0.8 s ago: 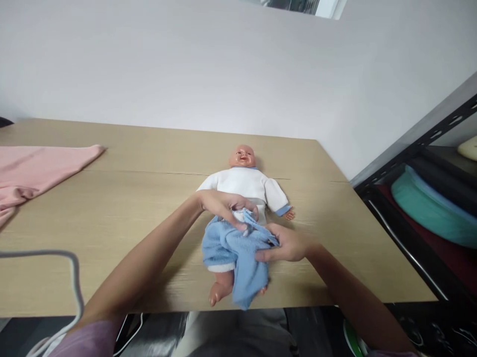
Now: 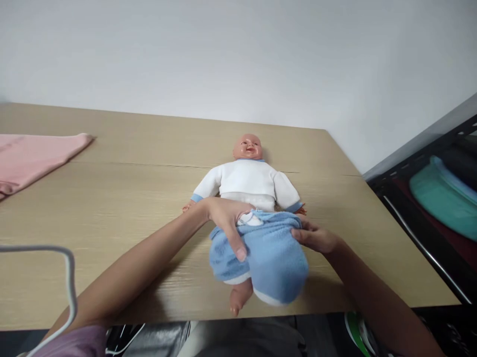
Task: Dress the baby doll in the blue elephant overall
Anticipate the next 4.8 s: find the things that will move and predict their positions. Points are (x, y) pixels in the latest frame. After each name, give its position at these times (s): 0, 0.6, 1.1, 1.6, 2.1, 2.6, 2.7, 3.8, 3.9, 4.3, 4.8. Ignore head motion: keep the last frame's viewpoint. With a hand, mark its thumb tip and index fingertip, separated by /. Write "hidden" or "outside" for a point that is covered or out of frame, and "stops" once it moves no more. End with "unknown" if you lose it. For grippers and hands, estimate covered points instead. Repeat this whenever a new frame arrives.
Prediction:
blue elephant overall: (259, 250) (256, 250) (255, 244) (254, 241) (257, 235) (270, 260) (271, 272) (285, 277) (285, 277) (286, 276) (276, 257)
left hand: (242, 263)/(252, 251) (232, 260)/(251, 247) (257, 237)/(264, 236) (244, 249)/(260, 236) (246, 252)/(250, 236) (273, 255)/(275, 246) (268, 263)/(269, 255) (277, 267)/(281, 249) (276, 270)/(282, 249) (278, 270)/(286, 244) (274, 266)/(282, 248)
right hand: (288, 235)/(278, 237) (290, 257)/(274, 244) unknown

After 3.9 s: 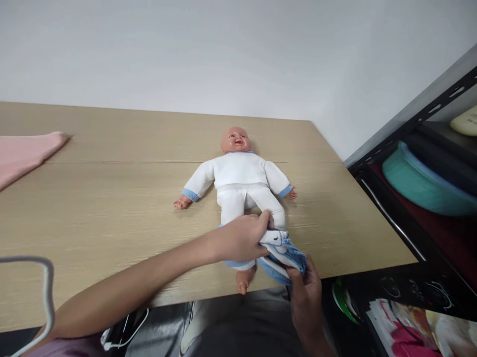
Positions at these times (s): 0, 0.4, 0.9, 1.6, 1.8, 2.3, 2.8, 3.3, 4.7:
blue elephant overall: (276, 255) (277, 254) (266, 238) (255, 232) (254, 225) (244, 218) (246, 217) (248, 217) (245, 209)
left hand: (267, 249)/(272, 231) (268, 249)/(275, 226) (264, 245)/(271, 229) (239, 223)/(238, 219) (240, 213)/(244, 199) (236, 193)/(231, 192) (228, 187)/(223, 189) (224, 188)/(222, 191) (223, 177)/(222, 180)
right hand: (286, 263)/(287, 255) (290, 264)/(289, 255) (290, 240)/(286, 236) (278, 216)/(281, 221) (271, 197)/(275, 203) (261, 190)/(263, 188) (264, 185)/(269, 191) (269, 187)/(265, 186) (266, 176)/(268, 180)

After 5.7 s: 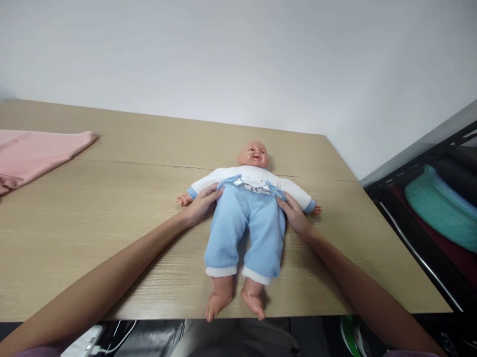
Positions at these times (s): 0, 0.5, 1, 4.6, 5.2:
blue elephant overall: (247, 222) (250, 216) (252, 216) (250, 212) (249, 219)
left hand: (226, 191)/(231, 190) (231, 203)/(232, 193) (228, 192)/(230, 187) (214, 189)/(211, 188) (223, 182)/(220, 190)

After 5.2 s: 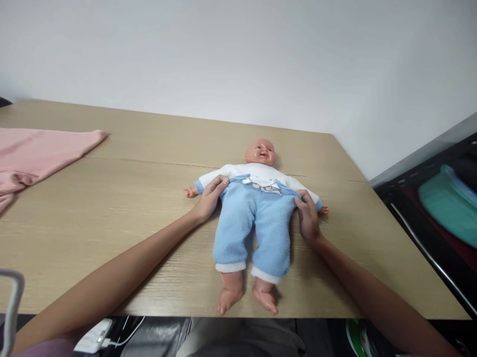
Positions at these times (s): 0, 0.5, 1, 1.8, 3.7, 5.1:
left hand: (230, 181)/(227, 189) (224, 176)/(223, 185) (225, 184)/(224, 183) (214, 191)/(213, 188) unknown
right hand: (295, 197)/(294, 203) (280, 173)/(281, 173) (218, 181)/(210, 176) (234, 171)/(222, 171) (249, 169)/(255, 172) (309, 179)/(316, 169)

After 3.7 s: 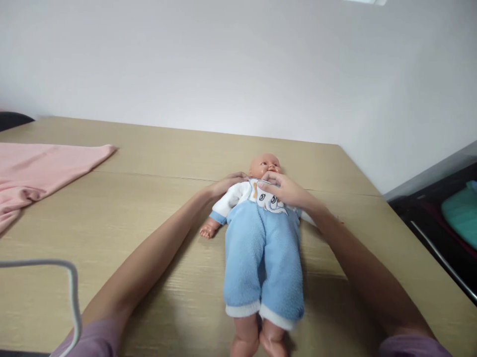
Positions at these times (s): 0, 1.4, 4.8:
right hand: (257, 186)/(263, 188) (321, 197)/(327, 184) unknown

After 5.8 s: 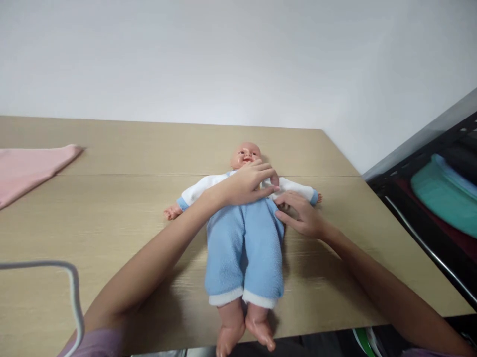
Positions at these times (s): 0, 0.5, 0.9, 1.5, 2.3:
left hand: (277, 188)/(274, 189) (277, 200)/(272, 194) (280, 194)/(280, 186) (281, 199)/(284, 177) (269, 180)/(268, 170)
right hand: (275, 214)/(276, 214) (275, 204)/(278, 200) (291, 192)/(298, 191) (296, 202)/(303, 177) (273, 218)/(266, 200)

